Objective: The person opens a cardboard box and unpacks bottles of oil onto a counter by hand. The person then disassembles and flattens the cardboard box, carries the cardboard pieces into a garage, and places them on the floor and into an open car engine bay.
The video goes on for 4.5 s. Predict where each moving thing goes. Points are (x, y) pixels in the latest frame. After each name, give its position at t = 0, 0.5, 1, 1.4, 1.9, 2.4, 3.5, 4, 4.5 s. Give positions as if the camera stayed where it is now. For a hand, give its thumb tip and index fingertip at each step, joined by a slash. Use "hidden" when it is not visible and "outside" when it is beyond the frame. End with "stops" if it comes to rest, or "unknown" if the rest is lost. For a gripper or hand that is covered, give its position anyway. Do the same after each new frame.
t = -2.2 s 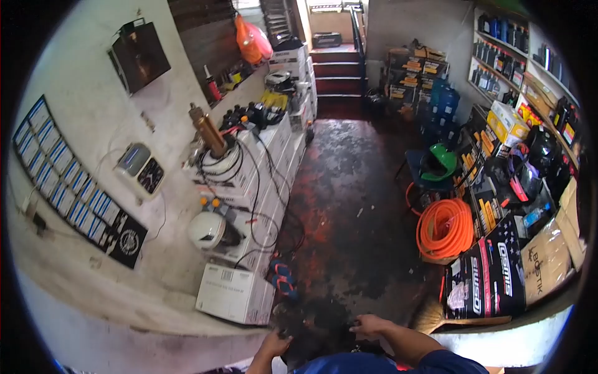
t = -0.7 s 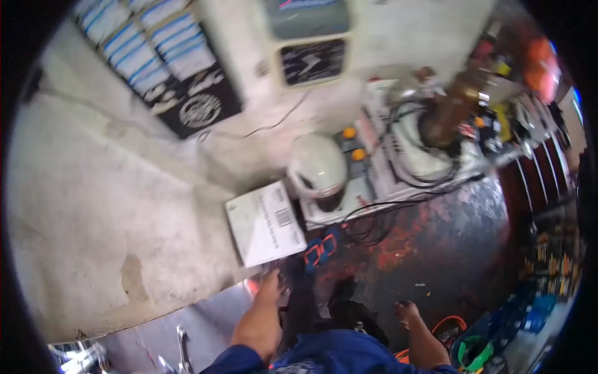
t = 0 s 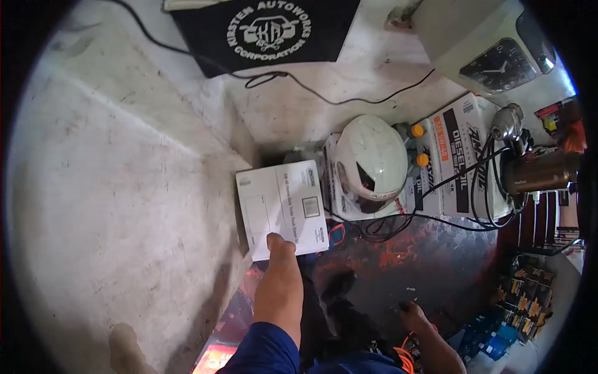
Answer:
white cardboard box: (281, 209) (282, 209) (281, 211) (281, 210) (280, 211) (280, 211) (308, 206) stops
left hand: (277, 232)/(280, 229) (283, 234)/(282, 234) (300, 259)/(291, 253) (305, 247)/(295, 254) (303, 254)/(293, 256) (297, 264)/(293, 257) (306, 246)/(299, 235) unknown
right hand: (398, 309)/(401, 303) (394, 310)/(397, 305) (393, 305)/(396, 301) (394, 302)/(398, 297) (395, 307)/(398, 300) (392, 310)/(397, 303) (400, 330)/(405, 325) unknown

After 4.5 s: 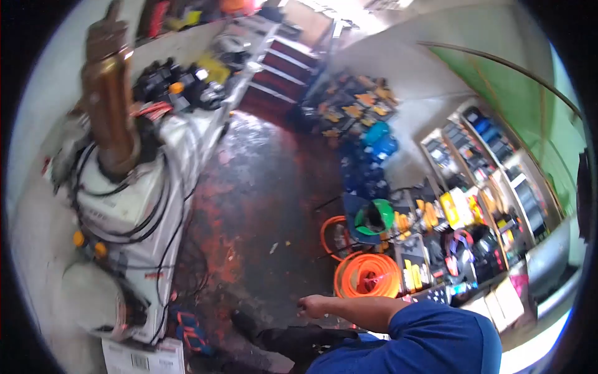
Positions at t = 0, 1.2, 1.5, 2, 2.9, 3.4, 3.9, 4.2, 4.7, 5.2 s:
white cardboard box: (143, 357) outside outside outside outside outside outside outside outside outside
left hand: (172, 371)/(159, 373) (155, 369)/(161, 369) (154, 350)/(154, 350) (160, 351)/(156, 350) outside outside outside outside outside outside
right hand: (299, 313)/(299, 302) (238, 317)/(233, 304) (215, 291)/(213, 281) outside/(182, 369) outside/(156, 362) outside/(158, 365) outside/(134, 370) outside outside outside

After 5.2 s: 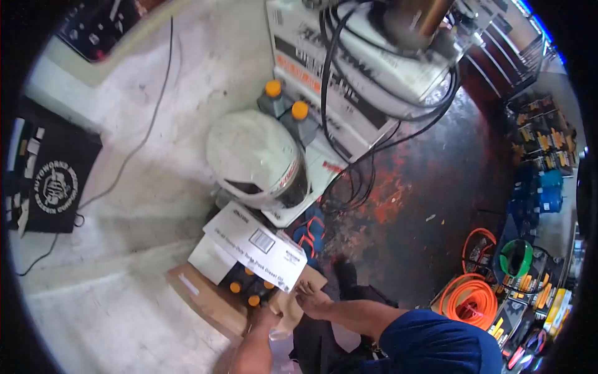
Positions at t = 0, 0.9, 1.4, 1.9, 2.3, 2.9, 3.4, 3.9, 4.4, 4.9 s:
white cardboard box: (248, 273) (258, 277) (362, 282) (450, 271) (499, 216) (510, 137) (518, 101) (517, 96) (518, 80) (508, 69)
left hand: (281, 311)/(267, 304) (262, 323)/(251, 316) unknown
right hand: (309, 301)/(300, 290) (283, 285)/(282, 276) unknown

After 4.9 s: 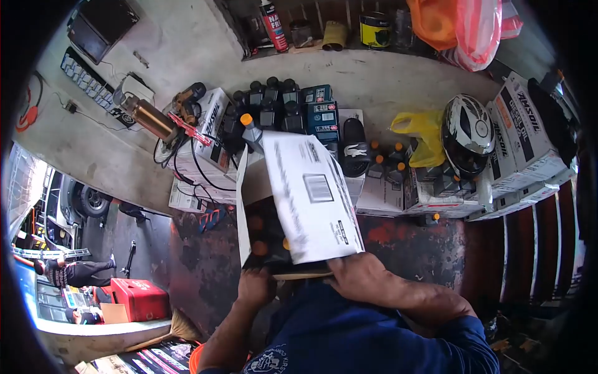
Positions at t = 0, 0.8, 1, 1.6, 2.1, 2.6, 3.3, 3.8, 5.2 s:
white cardboard box: (299, 210) (308, 209) (310, 207) (294, 201) (293, 201) (291, 200) (293, 198) (284, 193) (294, 188)
grey oil bottle with orange cap: (286, 235) (286, 235) (286, 235) (302, 251) (214, 149) (239, 149) stops
grey oil bottle with orange cap: (331, 264) (331, 264) (331, 264) (331, 264) (331, 264) (331, 264) (331, 264) (320, 254) (346, 208)
left hand: (272, 278)/(268, 273) (287, 278)/(287, 268) (296, 272)/(290, 259) (298, 259)/(286, 249) (202, 127)/(183, 131) (235, 129)/(223, 138) (273, 182)/(261, 174) (280, 244)/(268, 233) (207, 196)/(193, 193)
right hand: (336, 275)/(341, 266) (345, 245)/(343, 238) (344, 245)/(343, 235) (342, 246)/(341, 237) (341, 251)/(337, 236) (334, 244)/(337, 238) (334, 243)/(336, 237) (328, 250)/(321, 230) (368, 197)/(358, 165)

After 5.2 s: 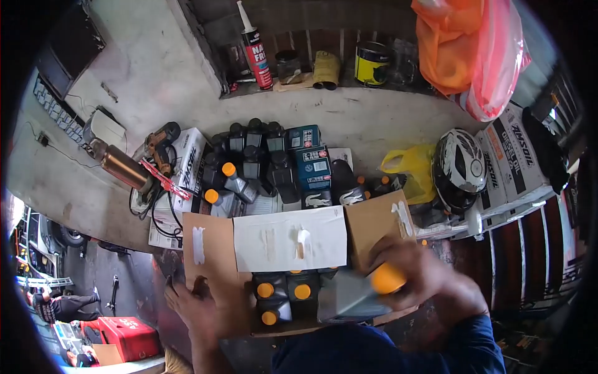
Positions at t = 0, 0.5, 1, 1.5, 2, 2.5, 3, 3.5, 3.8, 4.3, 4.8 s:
white cardboard box: (294, 266) (295, 265) (293, 266) (299, 268) (304, 265) (296, 272) (303, 292) (291, 272) (301, 265) (297, 268) (295, 266)
grey oil bottle with orange cap: (355, 295) (339, 130) (332, 139) stops
grey oil bottle with orange cap: (272, 288) (272, 288) (269, 284) (213, 190) (259, 204) (246, 204) stops
grey oil bottle with orange cap: (327, 284) (327, 284) (327, 284) (332, 285) (331, 286) (351, 197) (304, 204) (277, 206) stops
grey oil bottle with orange cap: (303, 288) (303, 288) (303, 288) (303, 288) (303, 288) (303, 288) (303, 288) (303, 288) (301, 290) (316, 289) (426, 222)
left hand: (199, 278)/(183, 275) (277, 304)/(264, 284) (267, 299)/(258, 283) (187, 185)/(162, 169) (247, 192)/(240, 189) (290, 289)/(282, 283) (288, 305)/(282, 294) (263, 268)/(260, 261) (271, 256)/(250, 228) (263, 290)/(254, 282) (298, 330)/(296, 327)
right hand: (383, 298)/(375, 267) (335, 117)/(350, 107) (318, 160)/(322, 147) (341, 294)/(338, 290) (341, 293)/(338, 288) (385, 196)/(385, 161) (304, 182)/(292, 166) (276, 206)/(272, 192) (314, 306)/(306, 296) (345, 302)/(333, 287) (465, 229)/(479, 208)

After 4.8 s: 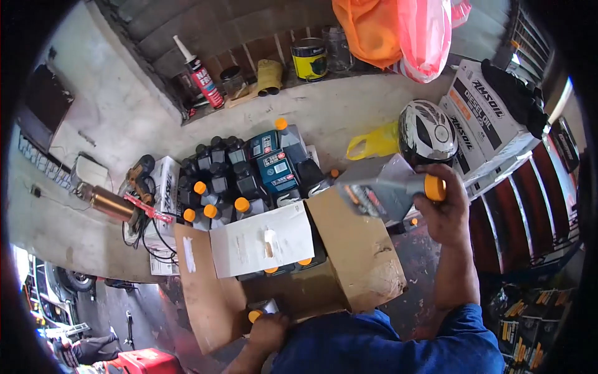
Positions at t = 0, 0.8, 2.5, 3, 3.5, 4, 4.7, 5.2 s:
white cardboard box: (276, 266) (286, 321) (295, 293) (312, 290) (354, 275) (359, 283) (360, 275) (361, 274)
grey oil bottle with orange cap: (385, 198) (360, 170) hidden (351, 195) stops
grey oil bottle with orange cap: (263, 310) (263, 310) (263, 310) (263, 310) (263, 310) (263, 310) (366, 259) (342, 205)
left hand: (285, 326)/(284, 324) (309, 367)/(305, 358) (267, 301)/(256, 306) (286, 302)/(284, 304) (328, 280)/(324, 284) (333, 300)/(331, 306) (351, 270)/(345, 270) (351, 259)/(349, 250)
right hand: (416, 195)/(427, 170) (381, 164)/(385, 140) (322, 280)/(324, 278) (350, 281)/(349, 277) (391, 278)/(389, 275) (368, 299)/(371, 304) (373, 271)/(372, 263) (361, 253)/(361, 246)

